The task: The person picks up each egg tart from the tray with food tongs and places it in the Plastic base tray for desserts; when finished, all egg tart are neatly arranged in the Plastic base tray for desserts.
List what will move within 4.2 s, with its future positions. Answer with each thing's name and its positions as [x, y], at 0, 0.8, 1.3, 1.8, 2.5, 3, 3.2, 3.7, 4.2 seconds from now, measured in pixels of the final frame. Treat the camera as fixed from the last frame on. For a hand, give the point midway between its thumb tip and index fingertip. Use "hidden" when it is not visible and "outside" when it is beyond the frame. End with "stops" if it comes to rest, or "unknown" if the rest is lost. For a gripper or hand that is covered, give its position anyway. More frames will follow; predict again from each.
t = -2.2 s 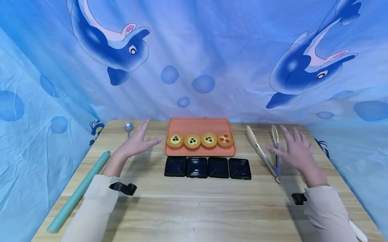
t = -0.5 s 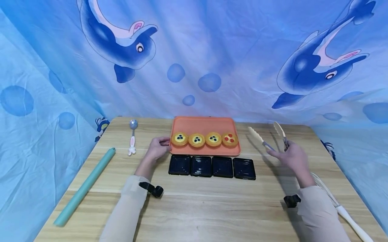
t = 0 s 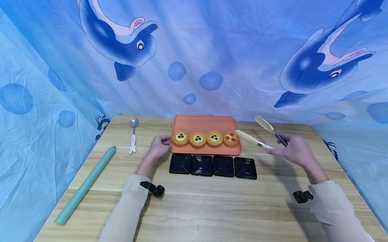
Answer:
food tongs with cream tips: [271, 140] [254, 144] [258, 141] [268, 148] [280, 167] [277, 172] [277, 172] [279, 167] [266, 144]
egg tart with red strawberry topping: [231, 139] [231, 138] [233, 135] [240, 140] [249, 160] [247, 165] stops
right hand: [270, 145] [255, 146] [258, 143] [270, 149] [283, 169] [279, 173] [280, 174] [281, 167] [268, 146]

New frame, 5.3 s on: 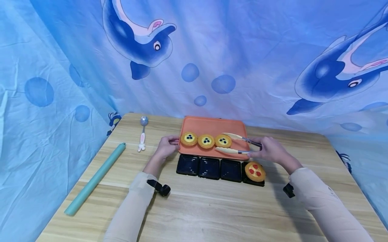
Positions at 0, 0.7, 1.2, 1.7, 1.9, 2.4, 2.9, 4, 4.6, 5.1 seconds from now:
food tongs with cream tips: [246, 147] [249, 145] [259, 146] [261, 160] [260, 164] [259, 167] [264, 155] [230, 143] [227, 145] [232, 143]
egg tart with blueberries: [223, 141] [226, 141] [233, 142] [235, 157] [234, 162] [233, 167] stops
right hand: [245, 148] [250, 147] [260, 148] [264, 162] [263, 166] [261, 169] [266, 158] [230, 145] [227, 146] [233, 145]

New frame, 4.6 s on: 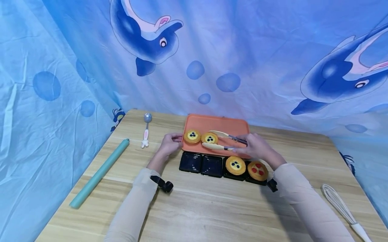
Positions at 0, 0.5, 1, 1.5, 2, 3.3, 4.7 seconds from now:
food tongs with cream tips: [231, 143] [236, 142] [239, 149] [239, 158] [238, 162] [230, 139] [214, 135]
egg tart with blueberries: [210, 139] [214, 139] [215, 147] [214, 158] [213, 162] stops
right hand: [231, 144] [237, 143] [241, 150] [240, 160] [239, 163] [230, 140] [214, 138]

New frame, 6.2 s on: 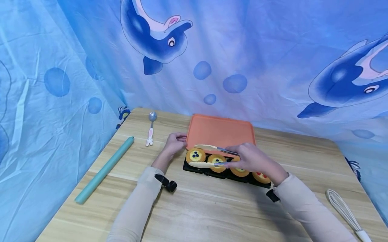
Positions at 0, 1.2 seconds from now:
food tongs with cream tips: [221, 157] [258, 144]
right hand: [221, 159] [259, 148]

